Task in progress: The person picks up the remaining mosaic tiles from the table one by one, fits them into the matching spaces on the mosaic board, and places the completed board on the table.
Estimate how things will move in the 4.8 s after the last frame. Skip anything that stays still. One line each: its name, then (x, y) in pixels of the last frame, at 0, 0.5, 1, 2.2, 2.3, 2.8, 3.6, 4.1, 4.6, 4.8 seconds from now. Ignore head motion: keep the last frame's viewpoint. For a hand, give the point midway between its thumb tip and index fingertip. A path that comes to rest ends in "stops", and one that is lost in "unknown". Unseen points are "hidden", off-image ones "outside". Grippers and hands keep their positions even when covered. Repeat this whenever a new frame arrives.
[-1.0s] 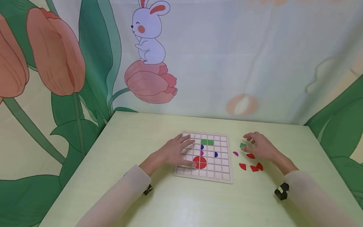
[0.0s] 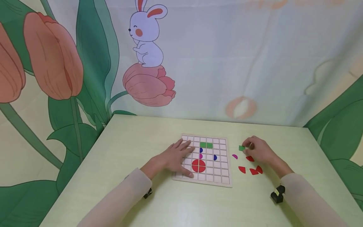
green square tile: (242, 148) (242, 148) (224, 144) (216, 146) stops
right hand: (238, 145) (238, 145) (223, 140) (214, 142) (214, 142) (222, 144) (229, 150) (230, 149) (232, 152) (232, 153)

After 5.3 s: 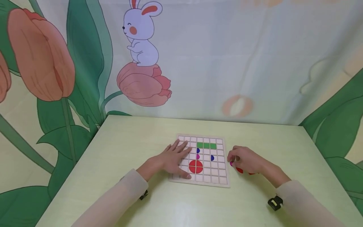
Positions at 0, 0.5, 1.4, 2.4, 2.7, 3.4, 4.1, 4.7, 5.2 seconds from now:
magenta semicircle tile: (232, 163) (234, 163) (236, 162) (238, 163) (238, 163) (239, 163) (231, 157) (220, 152) (215, 151)
right hand: (226, 160) (228, 160) (231, 160) (233, 159) (234, 160) (234, 160) (226, 155) (215, 147) (212, 146)

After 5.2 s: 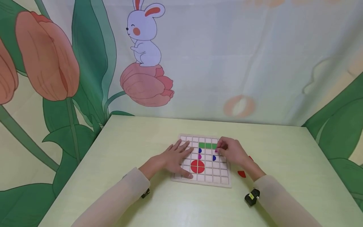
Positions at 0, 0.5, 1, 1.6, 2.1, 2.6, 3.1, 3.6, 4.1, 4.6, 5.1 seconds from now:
right hand: (214, 146) (213, 147) (212, 147) (211, 148) (211, 147) (211, 147) (211, 148) (211, 148) (211, 148) (222, 146) (241, 152)

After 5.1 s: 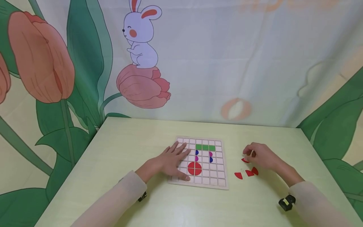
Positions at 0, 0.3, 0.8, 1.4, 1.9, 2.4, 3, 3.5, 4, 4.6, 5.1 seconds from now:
red quarter-circle tile: (245, 160) (245, 160) (248, 161) (238, 153) (227, 154) (212, 159) (207, 165) stops
right hand: (238, 154) (240, 156) (241, 157) (231, 150) (222, 149) (211, 154) (204, 159) (204, 160) (206, 159) (228, 155) (238, 162)

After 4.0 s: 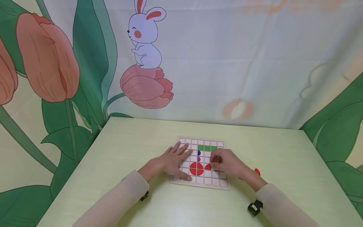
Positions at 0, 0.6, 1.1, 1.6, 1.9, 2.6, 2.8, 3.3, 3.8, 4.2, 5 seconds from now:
red quarter-circle tile: (252, 174) (252, 174) (252, 174) (251, 173) (251, 173) (250, 172) (249, 172) (239, 166) (224, 163) (216, 166) (215, 167)
right hand: (208, 160) (231, 156) (240, 163) (244, 169) (244, 170) (244, 169) (243, 166) (235, 161) (221, 158) (213, 160) (211, 161)

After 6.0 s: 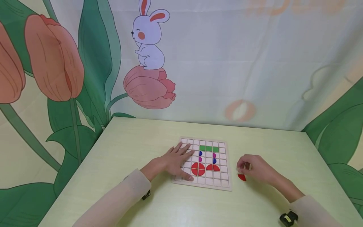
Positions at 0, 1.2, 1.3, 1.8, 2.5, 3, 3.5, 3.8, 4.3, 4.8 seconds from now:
red quarter-circle tile: (242, 177) (242, 177) (242, 177) (238, 174) (219, 169) (210, 174) stops
right hand: (233, 166) (238, 172) (238, 172) (234, 169) (215, 163) (208, 167) (208, 169) (208, 170) (208, 170) (218, 166)

